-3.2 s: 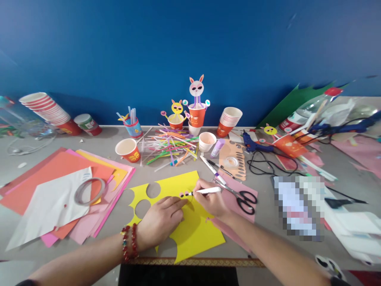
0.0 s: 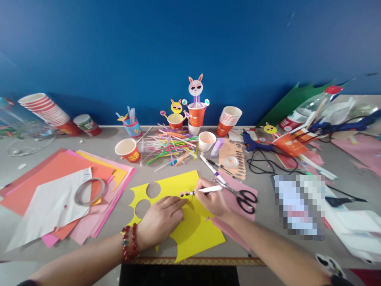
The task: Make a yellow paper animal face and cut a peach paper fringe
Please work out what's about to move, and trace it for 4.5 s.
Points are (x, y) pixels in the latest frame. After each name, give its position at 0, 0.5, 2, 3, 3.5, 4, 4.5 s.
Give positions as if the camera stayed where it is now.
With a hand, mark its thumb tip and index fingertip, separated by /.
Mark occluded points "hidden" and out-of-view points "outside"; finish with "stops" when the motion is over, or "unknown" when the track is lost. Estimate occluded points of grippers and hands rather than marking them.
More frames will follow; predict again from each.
white marker with black band: (205, 190) (205, 190) (207, 191) (207, 206) (202, 213) (207, 186) (209, 192)
left hand: (181, 214)/(181, 217) (181, 214)/(181, 217) (182, 215)/(182, 216) (182, 213)/(181, 218) (183, 217)/(180, 221) (183, 219)/(188, 214) (182, 216)/(186, 212)
right hand: (197, 190)/(200, 196) (197, 190)/(200, 195) (195, 188)/(198, 191) (196, 207)/(201, 210) (189, 215)/(190, 217) (198, 186)/(195, 185) (198, 197)/(200, 198)

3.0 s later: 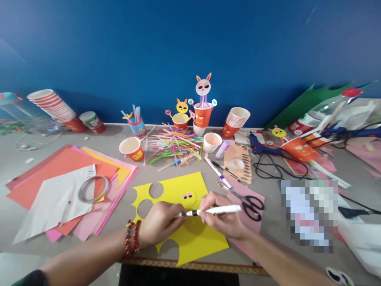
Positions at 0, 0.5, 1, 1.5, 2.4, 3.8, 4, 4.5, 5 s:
white marker with black band: (212, 211) (207, 217) (212, 190) (214, 196) (209, 225) (186, 165) stops
thin pen with black grip: (222, 168) (222, 168) (222, 168) (222, 168) (222, 168) (228, 169) (229, 176) (209, 184) (204, 184)
left hand: (185, 216)/(184, 220) (186, 220)/(183, 224) (186, 222)/(192, 217) (185, 219)/(189, 214) (197, 238)/(183, 228) (174, 206)/(178, 204) (181, 228)/(189, 218) (187, 233)/(192, 217) (188, 234)/(193, 216)
right hand: (201, 211)/(205, 214) (192, 219)/(194, 220) (202, 188)/(200, 188) (202, 200)/(205, 202) (200, 223)/(195, 231) (234, 174)/(235, 174) (243, 180)/(231, 180) (212, 180)/(205, 185) (189, 190)/(192, 191)

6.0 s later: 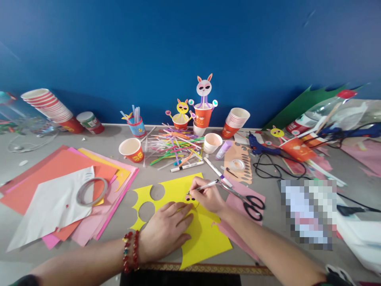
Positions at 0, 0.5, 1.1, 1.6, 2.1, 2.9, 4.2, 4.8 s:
thin pen with black grip: (206, 186) (206, 188) (206, 187) (206, 188) (212, 181) (211, 188) stops
right hand: (192, 191)/(194, 194) (192, 192)/(195, 195) (192, 191)/(195, 194) (194, 191)/(197, 195) (199, 184)/(203, 189) (199, 191)/(200, 195) stops

